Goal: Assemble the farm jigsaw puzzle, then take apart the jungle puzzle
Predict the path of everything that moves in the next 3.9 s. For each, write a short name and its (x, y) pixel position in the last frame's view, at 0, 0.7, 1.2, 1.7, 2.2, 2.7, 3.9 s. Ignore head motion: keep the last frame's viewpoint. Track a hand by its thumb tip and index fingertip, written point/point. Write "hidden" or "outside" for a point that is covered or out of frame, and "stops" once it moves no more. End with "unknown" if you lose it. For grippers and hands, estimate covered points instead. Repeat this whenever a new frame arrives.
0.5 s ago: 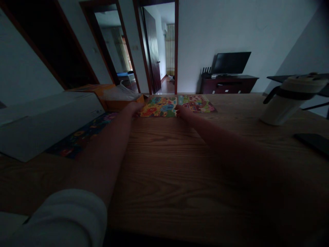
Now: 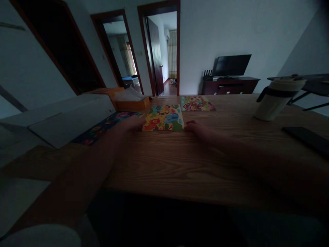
jungle jigsaw puzzle: (163, 118) (185, 148) (189, 134) (195, 140) (191, 145) stops
right hand: (186, 126)/(183, 126) (232, 167)/(222, 150) (207, 123)/(208, 123) unknown

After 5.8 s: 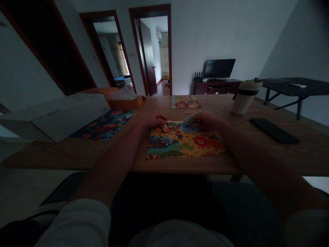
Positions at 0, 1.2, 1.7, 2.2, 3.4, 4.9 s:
orange jigsaw piece: (163, 128) (170, 123) (171, 123) (172, 122) stops
bunch of green-backed jigsaw pieces: (191, 119) (191, 118) (194, 121) (183, 123) (190, 115) (183, 123)
left hand: (167, 125)/(167, 121) (168, 118)/(167, 115) (168, 132)/(170, 123) (170, 129)/(173, 123) (167, 132)/(173, 120) (176, 130)/(174, 117)
right hand: (191, 120)/(191, 121) (190, 115)/(189, 115) (193, 114)/(194, 113) (187, 118)/(187, 117) (193, 113)/(192, 112) (185, 121)/(186, 120)

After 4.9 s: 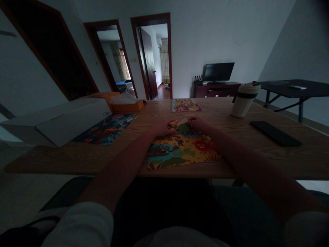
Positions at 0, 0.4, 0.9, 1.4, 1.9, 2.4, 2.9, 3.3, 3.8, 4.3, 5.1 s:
bunch of green-backed jigsaw pieces: (184, 126) (181, 127) (181, 126) (180, 129) (197, 118) (199, 120) (199, 121) stops
small blue jigsaw piece: hidden hidden hidden hidden hidden (165, 149) (166, 143) (170, 138) (172, 128) stops
left hand: (176, 133)/(175, 120) (175, 134)/(175, 120) (176, 127)/(176, 115) (176, 124)/(180, 117) (169, 143)/(167, 137) (168, 149)/(169, 143) (170, 141)/(171, 138) (172, 134)/(172, 131) (171, 124)/(168, 115) (173, 141)/(174, 127) (172, 142)/(174, 129)
right hand: (185, 124)/(186, 123) (184, 124)/(185, 123) (181, 125)/(180, 122) (178, 127)/(176, 120) (198, 114)/(201, 108) (201, 117)/(205, 111) stops

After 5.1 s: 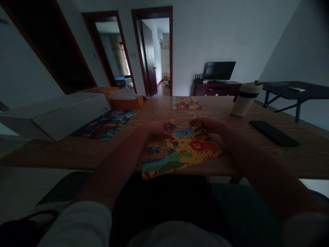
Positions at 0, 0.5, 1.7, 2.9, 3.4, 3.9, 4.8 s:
jungle jigsaw puzzle: (184, 150) (183, 151) (183, 151) (183, 156) (183, 154) (185, 155) (200, 146)
green jigsaw strip: hidden hidden hidden (170, 168) (170, 168) (170, 168) (162, 149)
left hand: (172, 139)/(174, 127) (173, 136)/(174, 128) (169, 118)/(167, 118) (165, 126)/(162, 133) (165, 201)/(167, 198) (171, 198)/(172, 200) (159, 197)/(162, 197)
right hand: (191, 122)/(192, 124) (192, 125)/(189, 120) (181, 127)/(178, 123) (176, 132)/(176, 133) (178, 130)/(177, 132) (175, 132)/(174, 132) (163, 159)/(155, 146)

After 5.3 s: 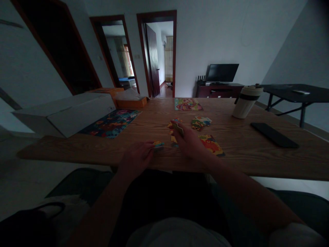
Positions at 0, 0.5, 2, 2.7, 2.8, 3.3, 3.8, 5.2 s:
jungle jigsaw puzzle: (204, 145) (204, 145) (204, 145) (204, 145) (204, 145) (204, 145) (198, 145) (196, 143)
blue and brown jigsaw piece: (156, 146) (156, 146) hidden (176, 115) hidden hidden hidden hidden
green jigsaw strip: (178, 128) (211, 106) (206, 113) (202, 108) (203, 111) hidden hidden hidden
teal and yellow jigsaw piece: (158, 145) (161, 151) hidden (178, 113) (174, 116) hidden hidden hidden
left hand: (152, 149)/(155, 149) (159, 167)/(160, 158) unknown
right hand: (174, 131)/(168, 122) (205, 96)/(202, 91) (205, 109)/(203, 107) (200, 109)/(198, 108) (199, 114)/(197, 112) (207, 122)/(209, 122) (201, 125)/(200, 128) (194, 128)/(194, 129)

